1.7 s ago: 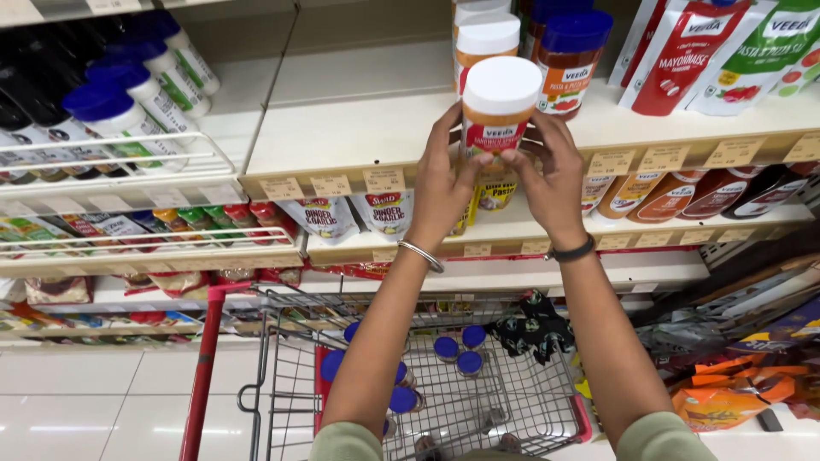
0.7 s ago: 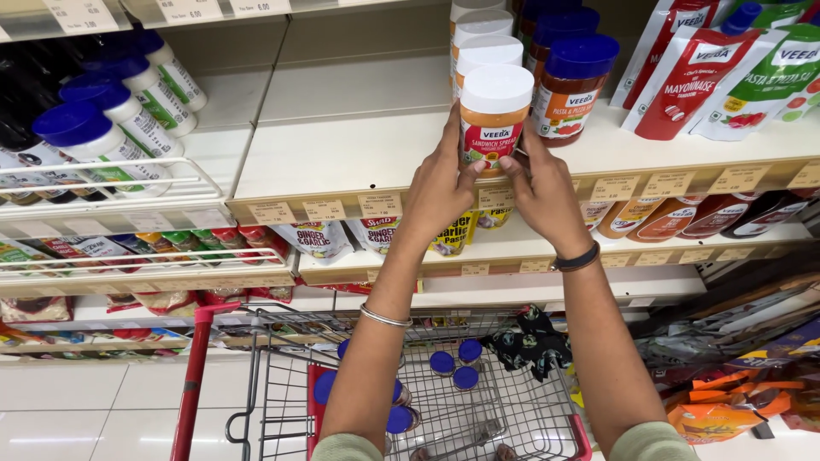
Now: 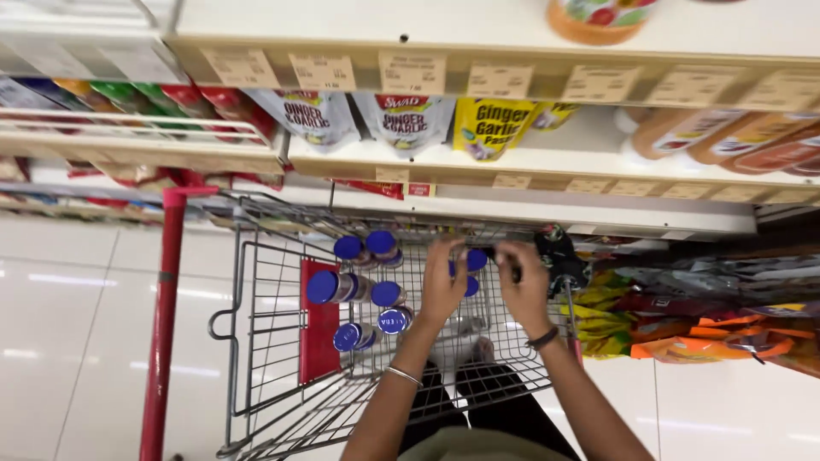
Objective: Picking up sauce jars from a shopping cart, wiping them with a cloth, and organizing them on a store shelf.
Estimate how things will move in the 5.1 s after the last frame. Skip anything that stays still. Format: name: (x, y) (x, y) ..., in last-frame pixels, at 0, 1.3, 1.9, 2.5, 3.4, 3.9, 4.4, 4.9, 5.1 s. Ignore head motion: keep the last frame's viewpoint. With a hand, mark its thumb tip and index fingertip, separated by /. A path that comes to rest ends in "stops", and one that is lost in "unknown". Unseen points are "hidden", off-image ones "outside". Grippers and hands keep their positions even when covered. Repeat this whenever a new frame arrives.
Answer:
blue-lidded red sauce jar: (470, 286) (490, 302) (489, 288) (483, 294) (486, 294) (483, 284) (479, 287) (476, 270) (497, 278)
dark floral cloth: (561, 260) (549, 257) (522, 286) (510, 324) (518, 321) (512, 313) (509, 302) (511, 304) (516, 328)
left hand: (462, 254)/(462, 240) (486, 311)/(479, 287) (492, 303)/(479, 271) (494, 297)/(481, 274) (466, 273)/(479, 259) (454, 264)/(489, 262) (447, 270)/(487, 261) (453, 253)/(484, 252) (465, 257)/(495, 257)
right hand: (503, 258)/(500, 246) (528, 276)/(533, 257) (523, 285)/(524, 272) (503, 281)/(502, 263) (513, 281)/(504, 263) (514, 313)/(493, 299) (505, 317)/(487, 305) (512, 306)/(496, 292) (520, 286)/(512, 268)

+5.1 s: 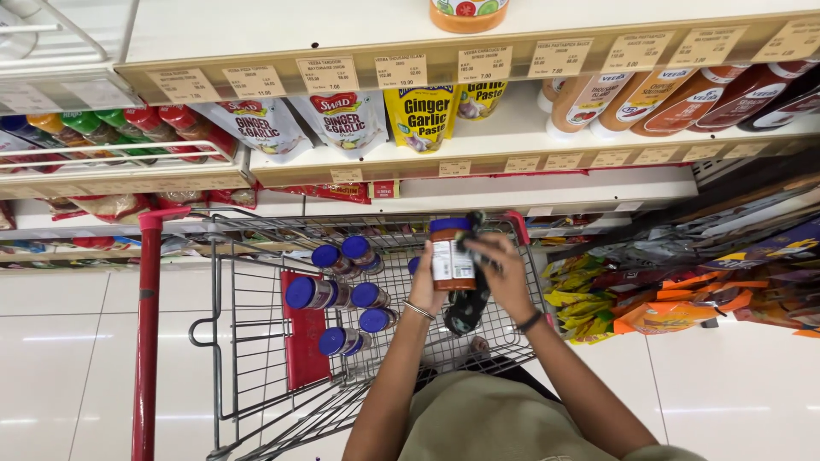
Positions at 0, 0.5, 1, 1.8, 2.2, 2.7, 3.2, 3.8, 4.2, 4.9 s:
blue-lidded red sauce jar: (452, 254) (440, 238) (447, 234) (459, 244) (474, 268) (491, 275) (499, 255) (516, 259) (509, 244) (478, 254)
dark floral cloth: (469, 292) (466, 293) (469, 290) (501, 257) (498, 264) (514, 252) (543, 266) (536, 278) (529, 257) (529, 257)
left hand: (423, 241)/(454, 239) (410, 241)/(443, 225) (466, 250)/(422, 226) (480, 270)/(439, 223) (481, 297)/(464, 243) (495, 307)/(476, 245) (506, 273)/(496, 237) (527, 267)/(511, 252) (484, 241)/(489, 234) (466, 273)/(453, 245)
right hand: (479, 261)/(466, 243) (470, 286)/(456, 267) (479, 270)/(484, 263) (511, 244)/(515, 225) (490, 248)/(477, 234) (506, 240)/(501, 218) (562, 230)/(563, 209) (540, 259)/(534, 245) (522, 249)/(521, 233) (501, 264)/(492, 240)

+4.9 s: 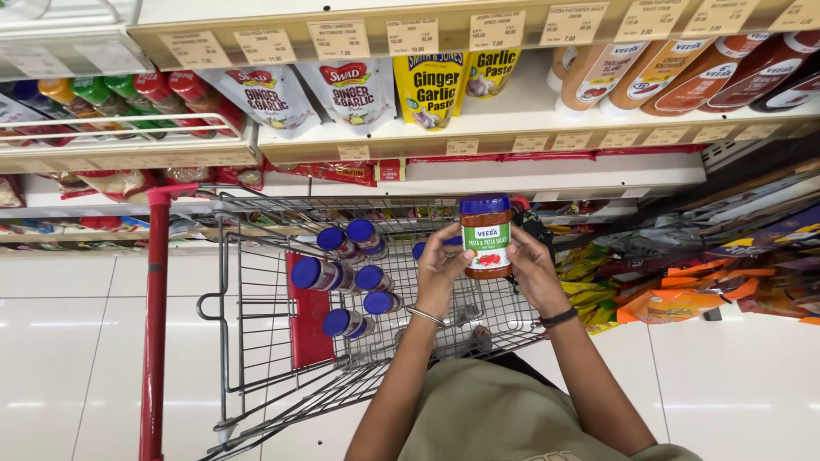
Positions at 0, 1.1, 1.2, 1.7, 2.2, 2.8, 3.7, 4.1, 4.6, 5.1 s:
blue-lidded red sauce jar: (486, 236) outside outside outside outside outside outside stops
blue-lidded red sauce jar: (419, 251) hidden hidden hidden hidden hidden hidden (429, 274) (435, 281) (455, 278)
left hand: (474, 253)/(462, 225) (620, 74)/(603, 1) (639, 25)/outside outside outside outside (510, 122)/(514, 101) (433, 287)/(427, 269) (438, 287)/(427, 274) (464, 293)/(444, 257)
right hand: (509, 246)/(500, 222) (628, 66)/outside (643, 21)/outside outside outside outside (556, 105)/(560, 91) (444, 272)/(441, 261) (440, 286)/(435, 263) (471, 285)/(467, 255)

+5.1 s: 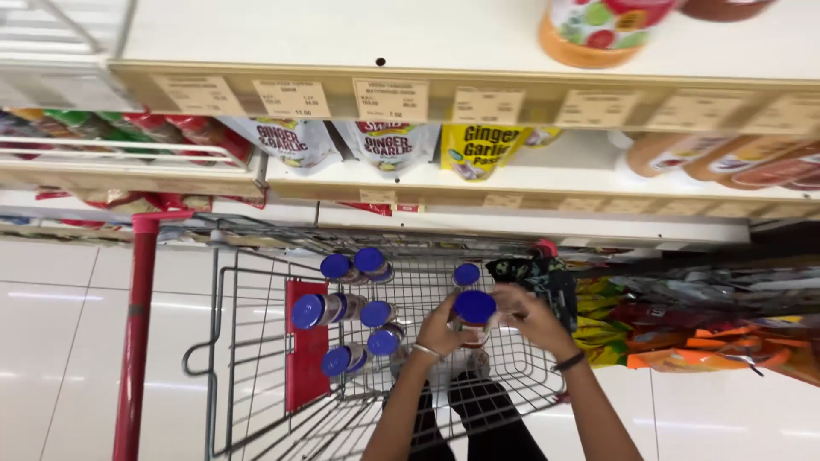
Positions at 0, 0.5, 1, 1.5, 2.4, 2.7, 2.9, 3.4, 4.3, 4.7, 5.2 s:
blue-lidded red sauce jar: (473, 318) (470, 318) (478, 324) (474, 321) (482, 324) (454, 315) (467, 314) (476, 320) (466, 298) (483, 309) (478, 319)
dark floral cloth: (541, 284) (531, 320) (503, 340) (504, 300) (490, 350) (489, 333) (497, 322) (501, 338) (499, 332) (520, 317) (501, 338)
left hand: (483, 337)/(462, 291) (488, 336)/(463, 298) (488, 340)/(472, 301) (489, 318)/(472, 295) (460, 300)/(473, 291) (427, 293)/(458, 287) (439, 291)/(463, 292) (453, 299)/(464, 287) (456, 297)/(448, 276) (497, 324)/(472, 285) (488, 327)/(482, 293)
right hand: (491, 328)/(489, 292) (529, 296)/(532, 292) (495, 313)/(491, 302) (502, 315)/(502, 295) (500, 298)/(486, 291) (489, 356)/(473, 351) (502, 301)/(493, 296) (502, 319)/(497, 319) (500, 322)/(512, 300) (536, 305)/(539, 291) (501, 327)/(504, 317)

